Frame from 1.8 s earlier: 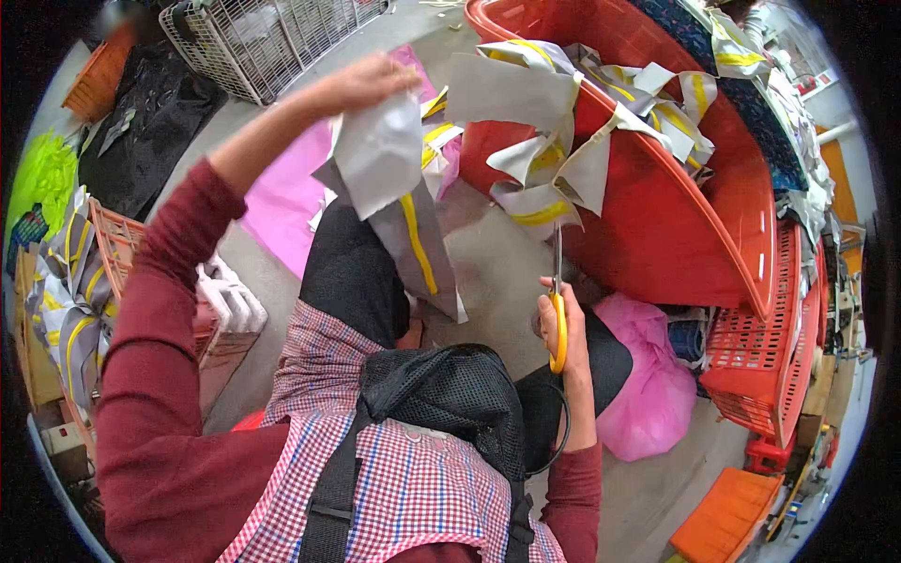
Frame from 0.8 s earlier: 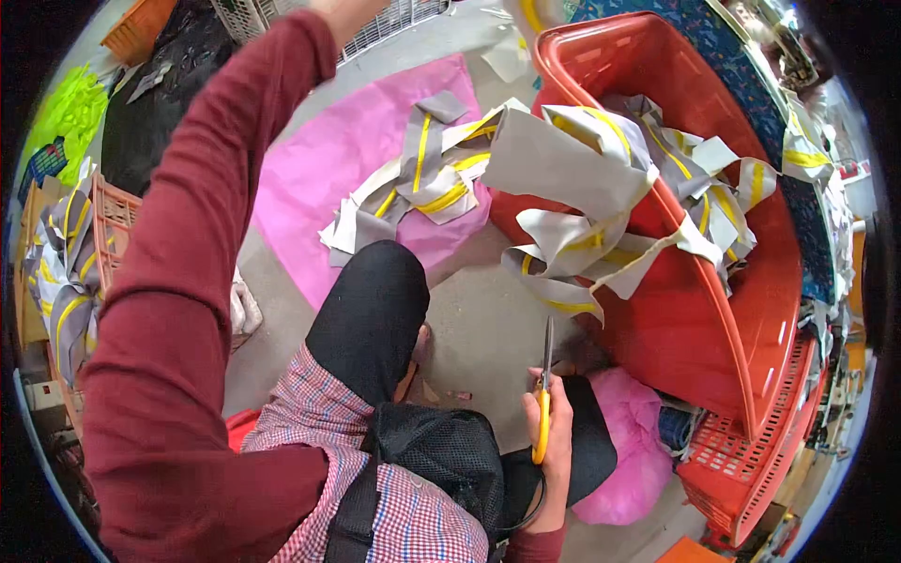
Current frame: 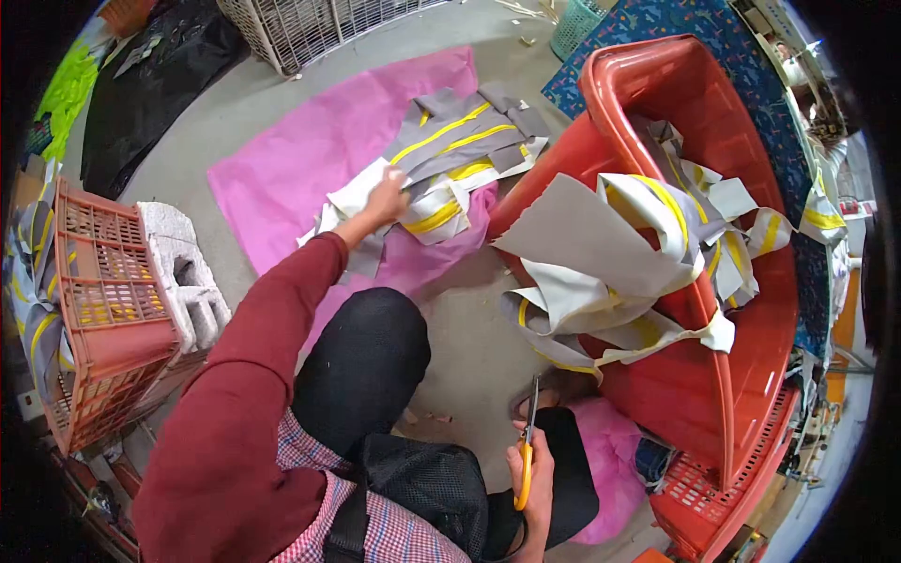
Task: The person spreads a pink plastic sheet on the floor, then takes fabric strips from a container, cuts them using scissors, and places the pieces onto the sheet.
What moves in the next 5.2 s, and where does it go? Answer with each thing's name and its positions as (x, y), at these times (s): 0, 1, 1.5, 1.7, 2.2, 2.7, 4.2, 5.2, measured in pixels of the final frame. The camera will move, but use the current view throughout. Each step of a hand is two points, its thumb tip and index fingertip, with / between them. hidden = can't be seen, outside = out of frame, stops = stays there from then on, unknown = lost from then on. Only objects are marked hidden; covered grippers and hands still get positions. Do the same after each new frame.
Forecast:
yellow-handled scissors: (525, 450) (556, 475) (534, 508) (507, 552) (480, 525) (536, 506) (490, 541) (486, 520)
grey fabric strips with yellow stripe: (556, 345) (575, 347) (485, 406) (408, 463) (408, 454) (470, 394) (406, 456) (394, 453)
left hand: (408, 195)/(402, 177) (612, 381)/(600, 346) (493, 462)/(505, 454) (437, 525)/(444, 511) (440, 518)/(449, 504) (456, 406)/(468, 396) (427, 521)/(438, 506) (429, 512)/(436, 500)
right hand: (504, 451)/(518, 427) (536, 471)/(551, 453) (514, 505)/(531, 485) (487, 554)/(506, 528) (446, 537)/(476, 500) (506, 501)/(527, 480) (463, 545)/(484, 518) (457, 527)/(473, 499)

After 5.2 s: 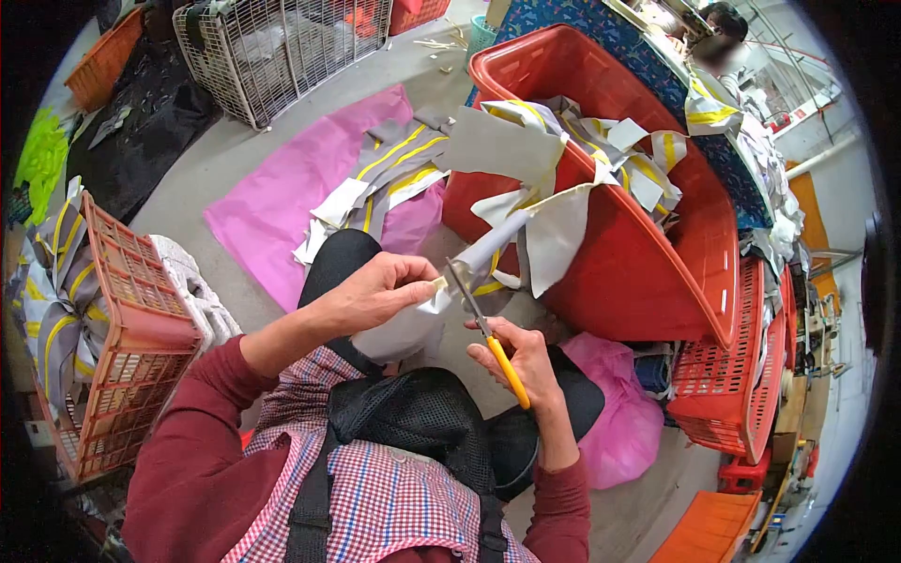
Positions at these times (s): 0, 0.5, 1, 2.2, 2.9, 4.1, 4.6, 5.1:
yellow-handled scissors: (491, 341) (512, 344) (512, 336) (520, 395) hidden (500, 352) (501, 353) (511, 353)
grey fabric strips with yellow stripe: (405, 327) (394, 160) (471, 27) hidden hidden (398, 171) stops
left hand: (437, 289)/(442, 295) (424, 40)/(421, 47) outside (622, 177)/(636, 102) (519, 330)/(554, 267) unknown
right hand: (470, 353)/(474, 326) (499, 342)/(496, 325) (493, 339)/(498, 318) (501, 339)/(505, 324) (481, 336)/(486, 319) (481, 351)/(490, 331) (480, 351)/(491, 333) (493, 352)/(501, 335)

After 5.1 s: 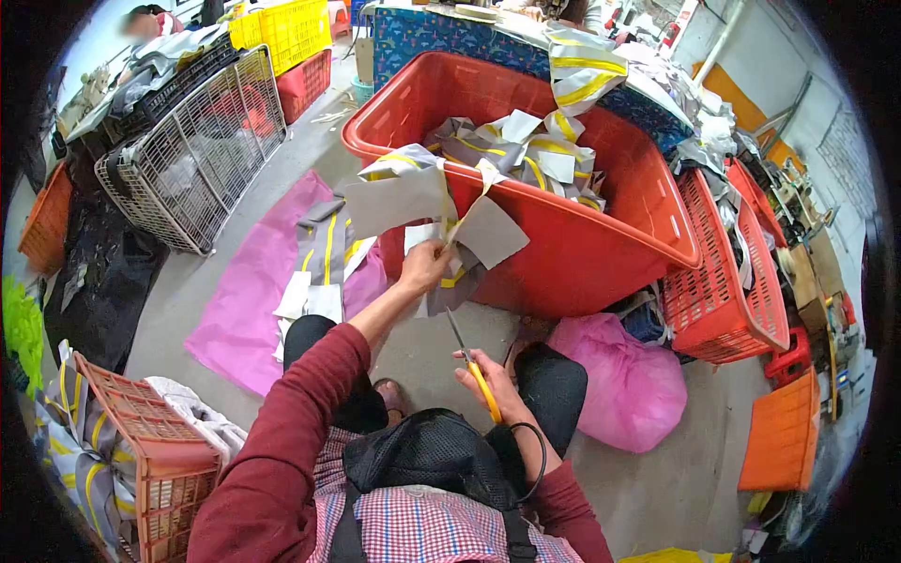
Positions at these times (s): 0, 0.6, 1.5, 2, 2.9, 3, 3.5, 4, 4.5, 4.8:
yellow-handled scissors: (473, 369) (463, 364) (498, 362) (497, 367) (447, 369) (465, 369) (508, 351) (451, 385) (434, 366) (457, 355)
grey fabric strips with yellow stripe: (450, 279) (392, 344) (443, 290) (450, 315) (395, 381) (394, 367) (451, 351) (371, 395) (381, 389) (386, 367)
left hand: (451, 254)/(442, 254) (393, 309)/(401, 314) (447, 258)/(449, 236) (436, 288)/(430, 289) (376, 340)/(381, 340) (375, 315)/(377, 312) (468, 265)/(456, 266) (359, 335)/(365, 337) (369, 341)/(380, 349) (353, 328)/(357, 325)
right hand: (455, 375)/(458, 357) (447, 376)/(444, 349) (477, 373)/(478, 349) (478, 373)/(479, 348) (433, 382)/(431, 354) (448, 381)/(452, 355) (490, 353)/(491, 336) (435, 399)/(436, 367) (419, 381)/(423, 354) (440, 370)/(447, 355)

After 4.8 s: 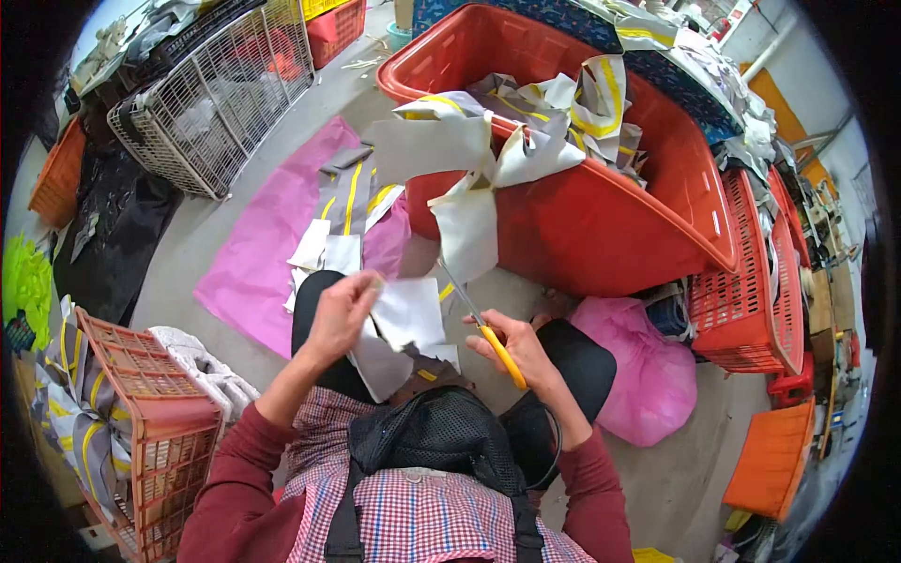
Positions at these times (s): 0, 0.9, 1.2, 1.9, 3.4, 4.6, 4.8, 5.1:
yellow-handled scissors: (486, 329) (515, 328) (476, 359) (444, 348) (509, 323) (536, 336) (484, 365) (461, 363)
grey fabric strips with yellow stripe: (405, 335) (475, 290) (405, 363) (368, 381) (351, 42) (321, 208) stops
grey fabric strips with yellow stripe: hidden hidden hidden hidden (505, 226) (424, 301) (384, 356) (391, 370)
left hand: (374, 290)/(378, 286) (477, 216)/(469, 205) (392, 305)/(389, 300) (373, 335)/(373, 330) (292, 8)/outside (444, 269)/(441, 271) (389, 308)/(390, 312) (393, 314)/(387, 325)
right hand: (467, 345)/(474, 328) (495, 334)/(501, 317) (457, 375)/(463, 338) (425, 370)/(436, 341) (494, 329)/(498, 311) (513, 344)/(518, 315) (465, 386)/(466, 342) (442, 389)/(449, 346)

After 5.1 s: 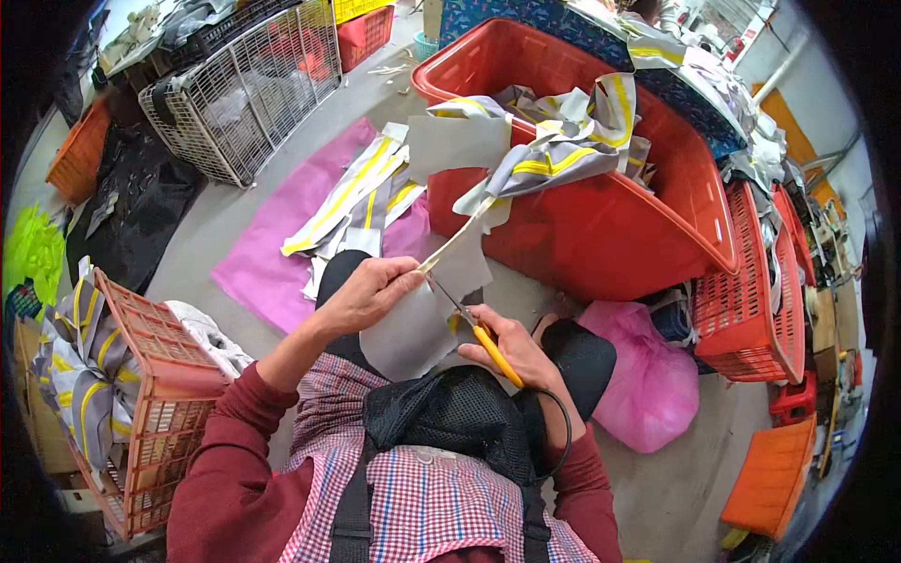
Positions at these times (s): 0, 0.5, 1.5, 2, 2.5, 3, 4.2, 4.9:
yellow-handled scissors: (477, 331) (509, 322) (545, 317) (551, 320) (590, 325) (531, 335) (529, 330) (571, 318)
grey fabric strips with yellow stripe: (412, 331) (444, 293) (497, 251) (503, 256) (607, 167) (427, 302) (427, 316) (499, 289)
left hand: (421, 275)/(413, 288) (428, 263)/(443, 259) (516, 207)/(507, 199) (520, 204)/(510, 203) (684, 113)/(688, 112) (474, 244)/(469, 242) (456, 277)/(450, 280) (570, 235)/(564, 230)
right hand: (459, 353)/(466, 316) (488, 333)/(498, 307) (531, 317)/(530, 304) (539, 318)/(535, 305) (581, 325)/(574, 302) (508, 351)/(519, 312) (507, 338)/(518, 311) (563, 313)/(557, 300)

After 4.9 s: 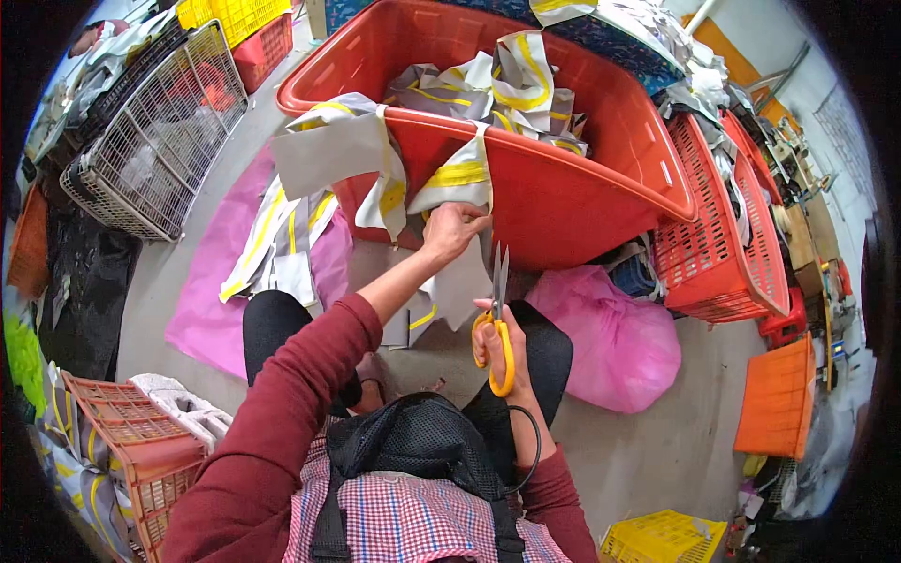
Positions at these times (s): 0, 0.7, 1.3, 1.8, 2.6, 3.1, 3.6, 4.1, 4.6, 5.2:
yellow-handled scissors: (496, 324) (493, 329) (496, 321) (495, 328) (399, 345) (444, 333) (453, 330) (447, 320) (479, 305) (481, 303)
grey fabric strips with yellow stripe: (420, 298) (430, 304) (434, 299) (427, 314) (313, 378) (258, 315) (296, 309) (364, 357) (321, 345) (324, 344)
grey fabric strip with yellow stripe: hidden hidden hidden (471, 263) (329, 346) (321, 270) (374, 279) (417, 284) (427, 313) (434, 317)
left hand: (484, 222)/(478, 217) (488, 214)/(484, 217) (485, 209)/(472, 200) (460, 241)/(454, 239) (320, 312)/(328, 315) (252, 251)/(256, 252) (300, 263)/(294, 271) (404, 320)/(404, 312) (313, 319)/(300, 310) (279, 339)/(265, 335)
right hand: (483, 321)/(477, 304) (480, 323)/(471, 303) (489, 320)/(476, 300) (480, 330)/(474, 303) (382, 365)/(379, 333) (424, 345)/(427, 318) (432, 337)/(436, 312) (410, 334)/(429, 293) (444, 317)/(463, 284) (449, 317)/(469, 283)

